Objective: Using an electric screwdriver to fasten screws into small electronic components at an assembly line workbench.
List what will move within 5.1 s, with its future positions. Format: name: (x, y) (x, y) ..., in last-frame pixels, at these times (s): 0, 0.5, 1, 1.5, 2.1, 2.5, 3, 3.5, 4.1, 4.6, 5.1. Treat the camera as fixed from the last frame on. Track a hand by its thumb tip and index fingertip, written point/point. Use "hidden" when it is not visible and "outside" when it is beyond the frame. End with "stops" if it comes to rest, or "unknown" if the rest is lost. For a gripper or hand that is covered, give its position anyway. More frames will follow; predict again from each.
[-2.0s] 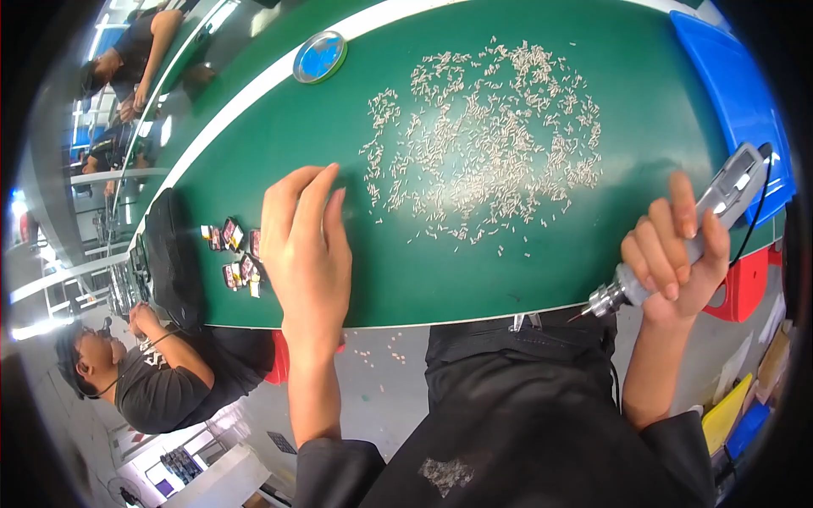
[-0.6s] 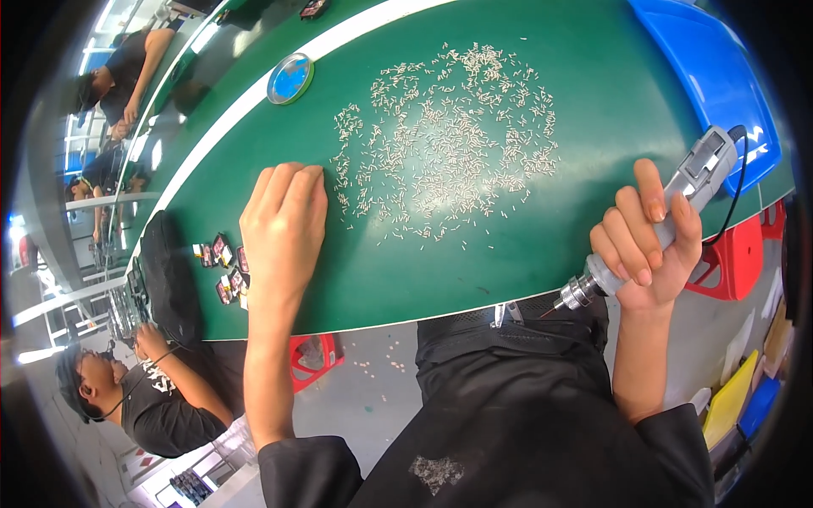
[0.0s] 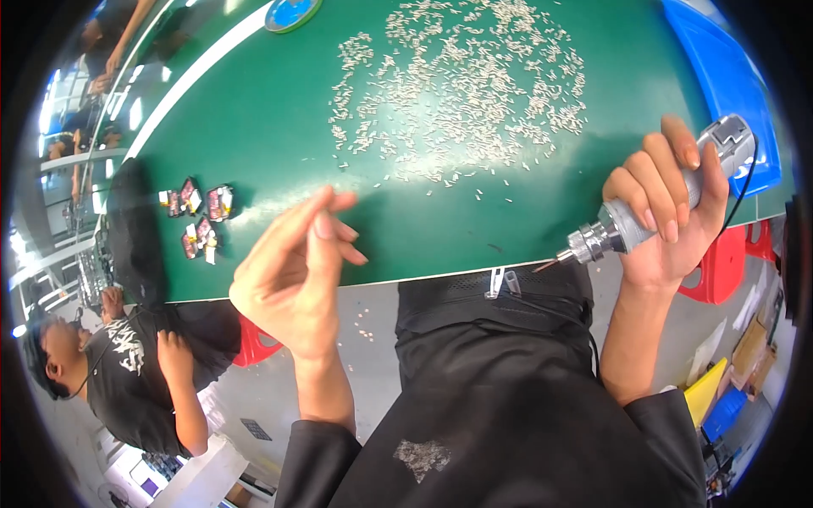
grey electric screwdriver: (661, 199) (666, 254) (672, 258) (667, 248) (675, 192) (662, 197) (666, 189) (651, 173) (574, 276) (554, 275) (542, 262)
small black and red electronic component: outside outside outside outside outside outside outside (295, 140) (428, 247) (465, 240) (452, 233)
left hand: (325, 215)/(323, 184) (498, 303)/(494, 290) (497, 312)/(492, 309) (506, 282)/(503, 272) (471, 248)/(409, 190) outside (245, 14)/(233, 4) (271, 202)/(273, 137) (406, 263)/(412, 225) (436, 264)/(448, 232) (427, 274)/(434, 228)
right hand: (709, 139)/(697, 166) (765, 189)/(747, 201) (768, 200)/(752, 213) (769, 197)/(749, 205) (729, 146)/(712, 156) (678, 165)/(660, 178) (668, 169)/(649, 178) (684, 134)/(672, 137) (620, 241)/(596, 258) (501, 287)/(489, 286) (480, 274)/(470, 277)

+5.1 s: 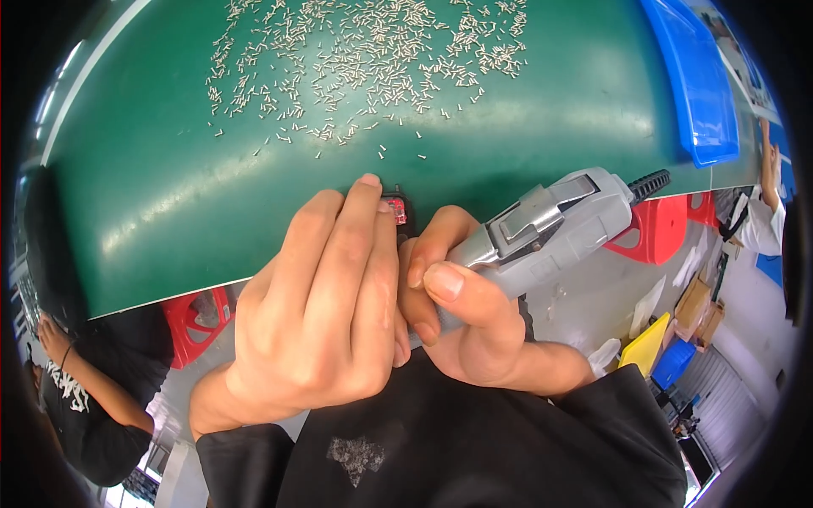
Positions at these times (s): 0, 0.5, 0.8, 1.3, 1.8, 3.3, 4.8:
grey electric screwdriver: (521, 251) (626, 214) (572, 190) (583, 148) (561, 144) (641, 170) (663, 168)
small black and red electronic component: (396, 213) (400, 237) (387, 247) (406, 235) (421, 239) (54, 231) (54, 231)
left hand: (363, 263)/(371, 206) (358, 271)/(374, 209) (350, 287)/(367, 225) (358, 282)/(379, 213) (381, 269)/(396, 215) (220, 138)/(221, 123) (217, 149)/(216, 132)

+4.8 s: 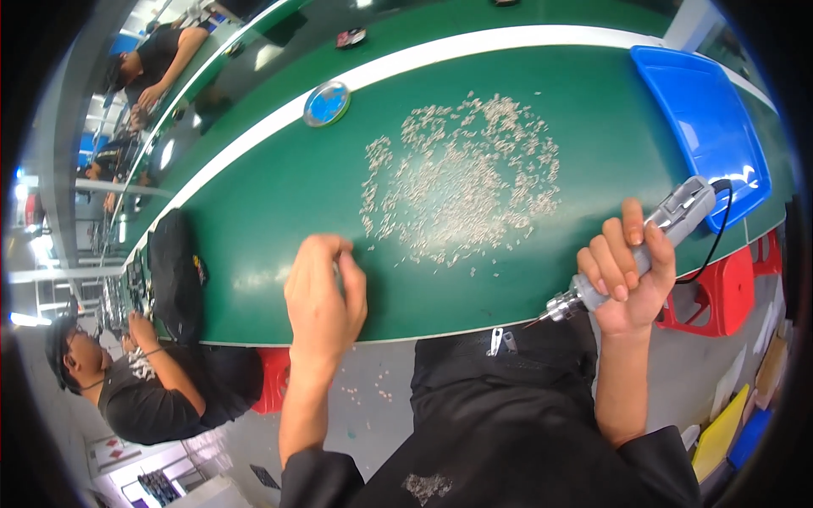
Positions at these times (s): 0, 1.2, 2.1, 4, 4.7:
grey electric screwdriver: (635, 254) (647, 281) (646, 264) (553, 328) (554, 333)
small black and red electronic component: (351, 38) (351, 38) (351, 38) (436, 304) (473, 316)
left hand: (346, 258)/(347, 250) (487, 317)/(504, 316) (427, 279)/(411, 223) (428, 322)/(428, 297) (457, 340)/(465, 315)
right hand: (655, 222)/(641, 242) (728, 229)/(705, 248) (703, 212)/(684, 235) (570, 316)/(558, 332) (509, 353)/(504, 356)

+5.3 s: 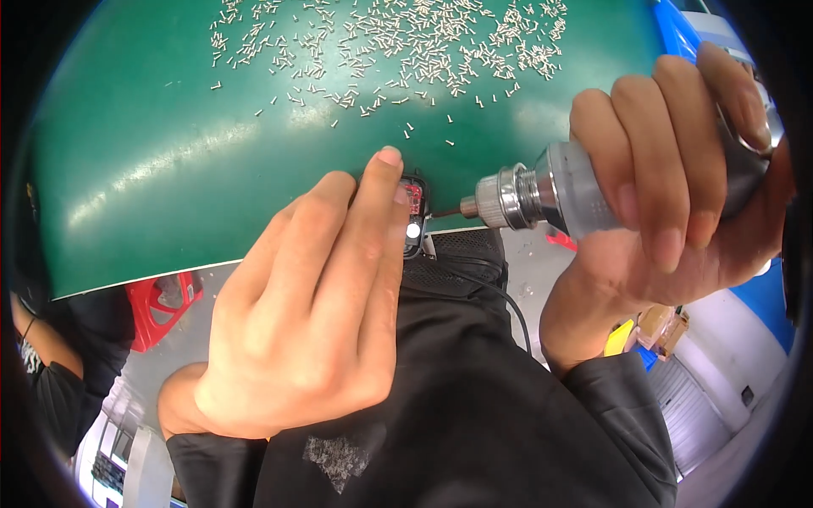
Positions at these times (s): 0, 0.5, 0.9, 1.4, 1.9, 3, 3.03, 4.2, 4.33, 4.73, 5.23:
grey electric screwdriver: (629, 182) (632, 141) (594, 129) (607, 128) (593, 100) (647, 140) (650, 141) (662, 154) (665, 160) (655, 160) (654, 154)
small black and red electronic component: (413, 216) (443, 196) (403, 210) (415, 208) (402, 202) (36, 188) stops
left hand: (352, 240)/(378, 188) (367, 220)/(402, 173) (347, 233)/(373, 182) (358, 233)/(378, 182) (356, 238)/(372, 179) (120, 147)/(96, 95) (133, 125)/(122, 73) (211, 7)/outside (212, 7)/outside (179, 57)/(174, 42) (352, 162)/(345, 168)

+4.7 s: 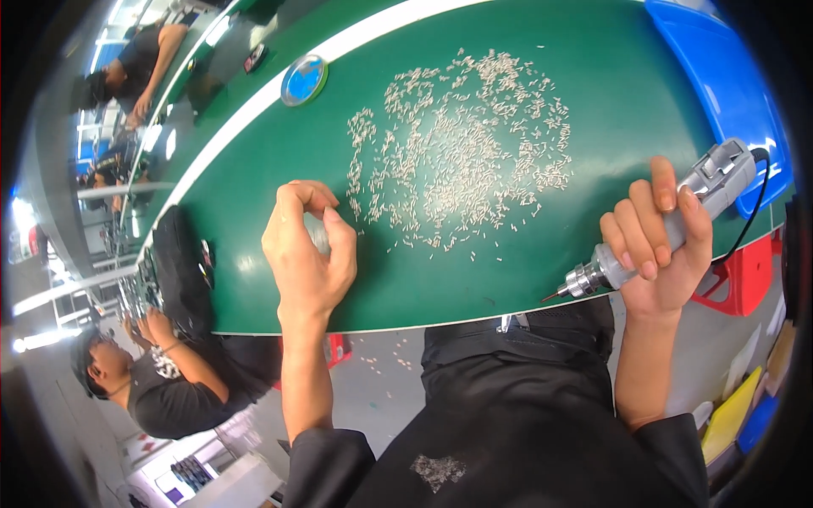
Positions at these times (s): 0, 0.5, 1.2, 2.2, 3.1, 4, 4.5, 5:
grey electric screwdriver: (663, 226) (638, 233) (639, 274) (670, 239) (669, 236) (640, 294) (586, 333) (610, 341)
small black and red electronic component: (254, 57) (254, 57) (254, 57) (254, 57) (227, 91) (438, 324) (510, 328) (508, 334)
left hand: (328, 209)/(323, 203) (435, 284)/(435, 285) (478, 319)/(503, 321) (354, 216)/(351, 208) (233, 93)/(221, 93) (417, 326)/(433, 288) (475, 321)/(483, 294) (480, 332)/(487, 304)
right hand: (687, 183)/(670, 206) (694, 161)/(680, 190) (755, 223)/(733, 214) (723, 175)/(710, 194) (672, 213)/(657, 226) (674, 242)/(655, 258) (529, 345)/(526, 351) (594, 345)/(574, 349)

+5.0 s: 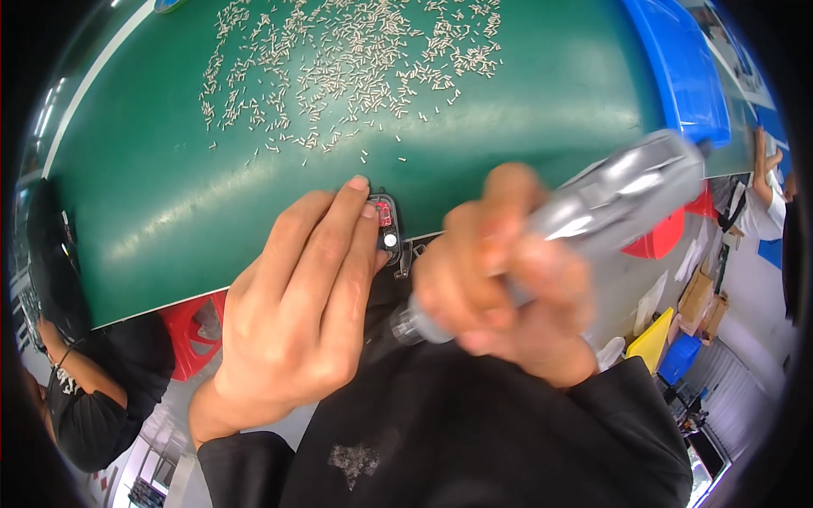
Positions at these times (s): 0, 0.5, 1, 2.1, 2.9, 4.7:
grey electric screwdriver: (559, 231) (565, 136) (488, 120) (634, 111) (639, 143) hidden
small black and red electronic component: (385, 229) (378, 229) (364, 226) (58, 212) stops
left hand: (351, 256)/(354, 210) (347, 269)/(370, 206) (341, 264)/(360, 211) (131, 215)/(107, 176) (221, 218)/(213, 219) (186, 195)/(185, 165)
right hand: (534, 239)/(500, 250) (736, 74)/(645, 36) (587, 16)/(457, 24) (675, 69)/(654, 79) (670, 101)/(650, 120) unknown

